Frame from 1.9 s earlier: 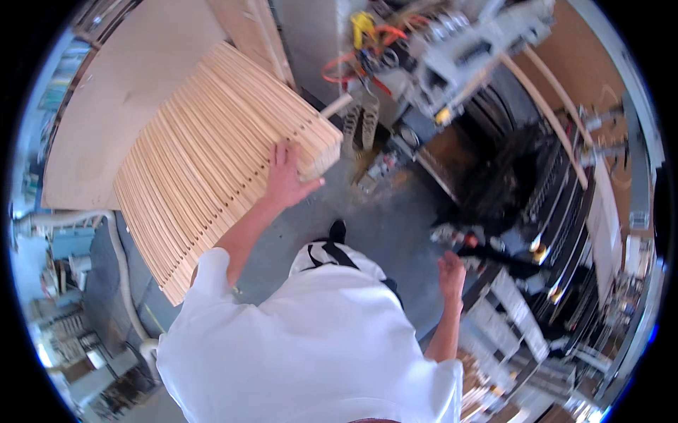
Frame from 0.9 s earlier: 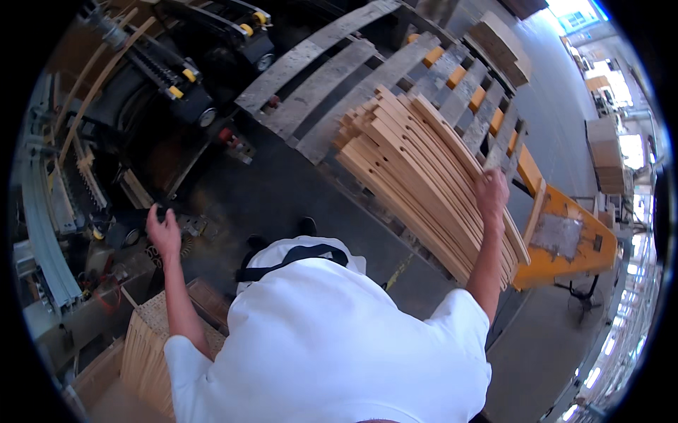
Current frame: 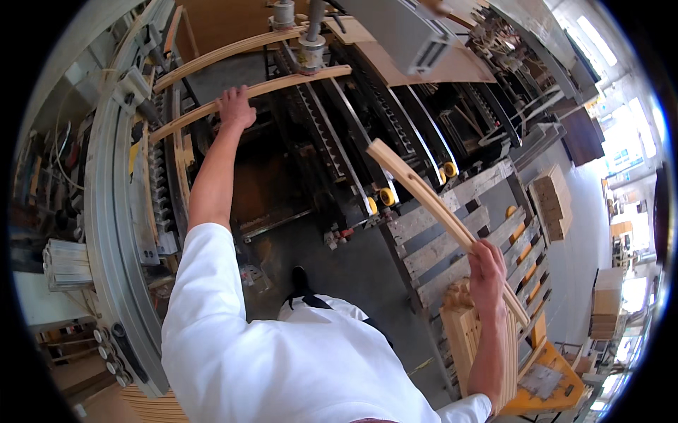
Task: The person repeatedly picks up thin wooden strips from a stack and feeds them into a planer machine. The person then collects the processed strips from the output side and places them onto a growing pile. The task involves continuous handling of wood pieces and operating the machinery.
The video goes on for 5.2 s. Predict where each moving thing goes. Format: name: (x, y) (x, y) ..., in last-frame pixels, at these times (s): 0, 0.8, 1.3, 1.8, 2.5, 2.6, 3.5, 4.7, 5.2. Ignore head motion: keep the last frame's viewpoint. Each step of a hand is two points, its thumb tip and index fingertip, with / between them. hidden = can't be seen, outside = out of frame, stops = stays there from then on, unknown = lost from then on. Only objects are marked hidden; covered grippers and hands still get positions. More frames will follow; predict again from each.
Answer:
curved wooden strip: (246, 93) (275, 278) (256, 336) (261, 397) (188, 415) (180, 409) hidden hidden hidden
curved wooden strip: (461, 233) (251, 102) (245, 95) (239, 91) (245, 88) (245, 88) (245, 88) (245, 88) (252, 118)
curved wooden strip: hidden hidden hidden hidden hidden hidden hidden (497, 346) (441, 227)
left hand: (251, 107)/(244, 89) (295, 276)/(287, 261) (270, 350)/(255, 345) outside/(277, 421) (177, 410)/(182, 411) (169, 404)/(175, 405) (211, 376)/(190, 377) (273, 157)/(260, 137) (258, 129)/(252, 116)
right hand: (475, 255)/(476, 245) (243, 106)/(239, 104) (237, 97)/(236, 93) (230, 96)/(230, 85) (277, 272)/(273, 265) (296, 277)/(293, 269) (397, 309)/(397, 300) (494, 359)/(500, 356) (452, 250)/(453, 241)

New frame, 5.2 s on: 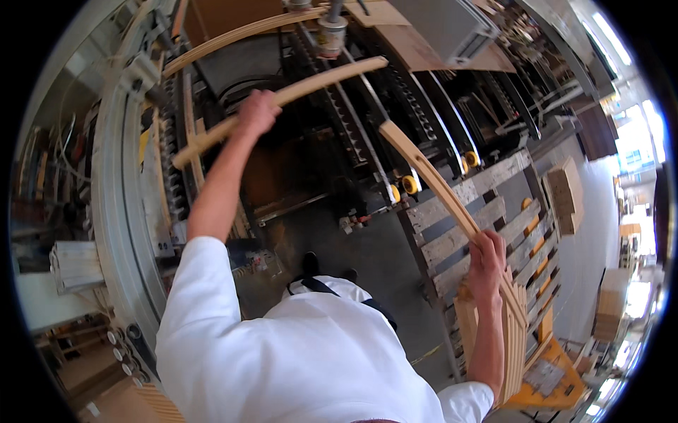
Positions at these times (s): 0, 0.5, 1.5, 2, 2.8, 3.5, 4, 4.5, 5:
curved wooden strip: (273, 100) (320, 244) (281, 356) (229, 415) (188, 391) hidden hidden hidden hidden
curved wooden strip: (466, 222) (298, 98) (265, 76) stops
left hand: (279, 112)/(272, 99) (342, 249)/(339, 240) (294, 372)/(280, 366) outside (178, 386)/(185, 389) (226, 362)/(203, 364) (211, 360)/(186, 358) (306, 247)/(290, 231) (279, 101)/(266, 87)
right hand: (476, 246)/(477, 237) (296, 103)/(291, 98) (255, 78)/(255, 76) (242, 95)/(246, 79) (329, 246)/(326, 235) (410, 297)/(409, 287) (515, 327)/(522, 322) (502, 354)/(508, 352) (511, 354)/(518, 349)

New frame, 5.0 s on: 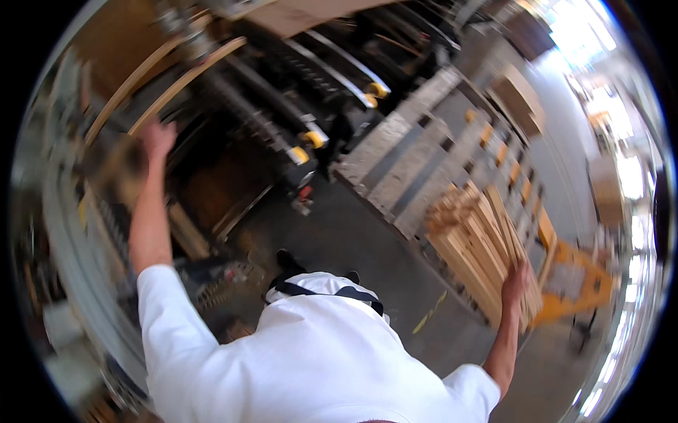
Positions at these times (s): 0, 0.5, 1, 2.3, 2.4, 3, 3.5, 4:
curved wooden strip: (182, 80) (200, 134) (244, 232) (278, 393) (272, 416) outside hidden hidden
curved wooden strip: (516, 254) (373, 125) (172, 117) (147, 118) (149, 126) stops
left hand: (180, 122)/(166, 116) (209, 141)/(204, 134) (275, 223)/(269, 217) (316, 406)/(306, 405) (316, 421)/(309, 419) outside (229, 410)/(223, 417) (330, 314)/(321, 308)
right hand: (513, 270)/(519, 262) (380, 136)/(365, 114) (182, 122)/(166, 124) (145, 118)/(139, 108) (141, 124)/(137, 114) (222, 254)/(217, 249) (305, 256)/(299, 248) (465, 259)/(469, 249)

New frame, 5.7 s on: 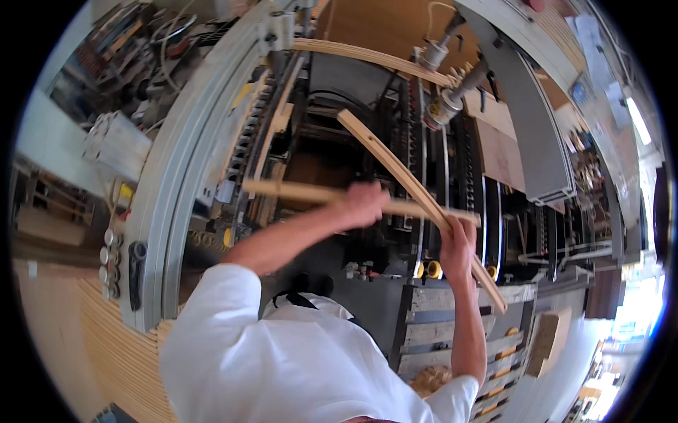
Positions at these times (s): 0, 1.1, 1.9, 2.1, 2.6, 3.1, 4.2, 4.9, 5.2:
curved wooden strip: (360, 201) (274, 328) (224, 378) (167, 380) (132, 355) hidden hidden hidden hidden
curved wooden strip: (434, 211) (366, 104) (365, 103) (362, 108) (362, 108) (362, 108) (362, 108) (362, 108) (368, 106)
curved wooden strip: hidden hidden hidden hidden hidden hidden outside (467, 391) (467, 336)
left hand: (375, 209)/(377, 197) (275, 339)/(266, 331) (236, 404)/(229, 398) (199, 411)/(197, 408) (125, 343)/(128, 347) (139, 328)/(125, 323) (272, 313)/(265, 296) (355, 140)/(352, 115) (364, 119)/(369, 96)
right hand: (448, 236)/(450, 219) (355, 101)/(358, 99) (337, 100)/(345, 87) (316, 129)/(318, 121) (279, 292)/(275, 284) (320, 328)/(322, 322) outside (452, 415)/(467, 407) (461, 361)/(473, 350)

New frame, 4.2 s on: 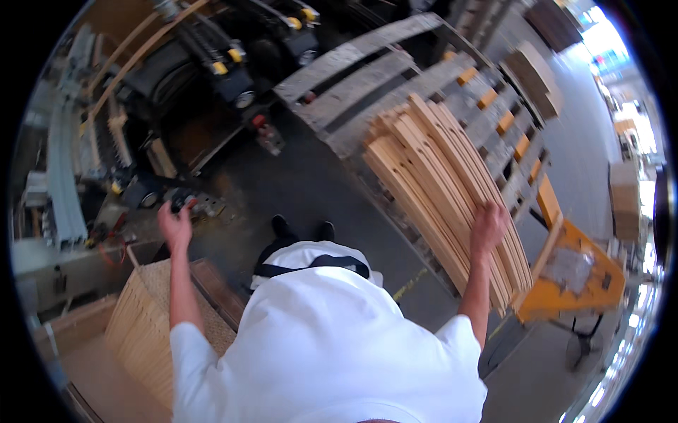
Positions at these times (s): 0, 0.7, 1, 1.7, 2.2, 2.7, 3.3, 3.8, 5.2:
curved wooden strip: (132, 58) (132, 58) (142, 52) (165, 130) (148, 188) (163, 251) (168, 363) (161, 359) hidden
curved wooden strip: (479, 192) (397, 93) (297, 50) (155, 55) (149, 52) (146, 53) (139, 54) stops
left hand: (185, 206)/(171, 199) (152, 71)/(141, 66) (153, 59)/(144, 49) (202, 122)/(201, 116) (169, 202)/(162, 196) (181, 262)/(178, 266) (179, 360)/(183, 358) (156, 356)/(165, 360) (240, 177)/(239, 171)
right hand: (483, 208)/(489, 205) (408, 124)/(407, 97) (301, 59)/(297, 41) (159, 54)/(150, 56) (147, 53)/(146, 54) (147, 55)/(142, 56) (126, 91)/(125, 89) (173, 143)/(173, 141) (485, 206)/(490, 203)

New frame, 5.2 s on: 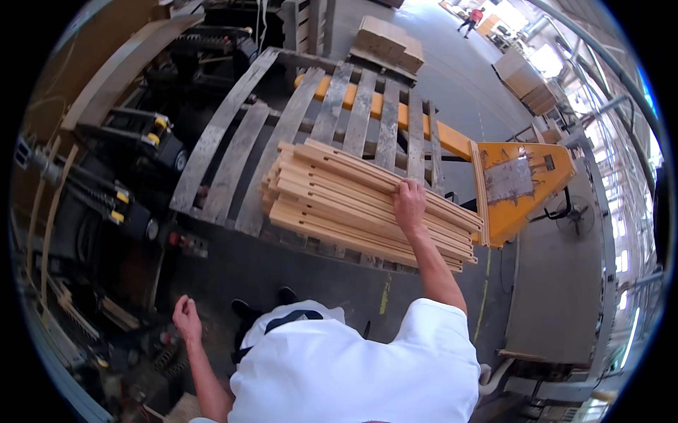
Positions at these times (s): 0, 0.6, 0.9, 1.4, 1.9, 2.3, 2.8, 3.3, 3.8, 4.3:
curved wooden strip: (50, 233) (50, 233) (58, 215) (68, 228) (75, 228) (78, 226) (96, 277) (125, 319) (152, 359) (204, 406)
curved wooden strip: (400, 183) (294, 143) (207, 171) (140, 197) (131, 205) (126, 205) (78, 204) (49, 234) (48, 229) (48, 241)
left hand: (189, 300)/(186, 295) (76, 237)/(68, 232) (62, 222)/(52, 215) (67, 235)/(61, 228) (74, 240)/(68, 234) (76, 239)/(70, 233) (109, 252)/(104, 250) (135, 301)/(132, 300) (160, 355)/(156, 357) (215, 412)/(218, 415)
right hand: (396, 195)/(399, 190) (297, 166)/(281, 141) (204, 185)/(188, 163) (161, 208)/(148, 189) (146, 212)/(134, 199) (139, 211)/(127, 200) (92, 199)/(79, 199) (60, 236)/(54, 242) (56, 233)/(52, 234) (55, 236)/(53, 233)

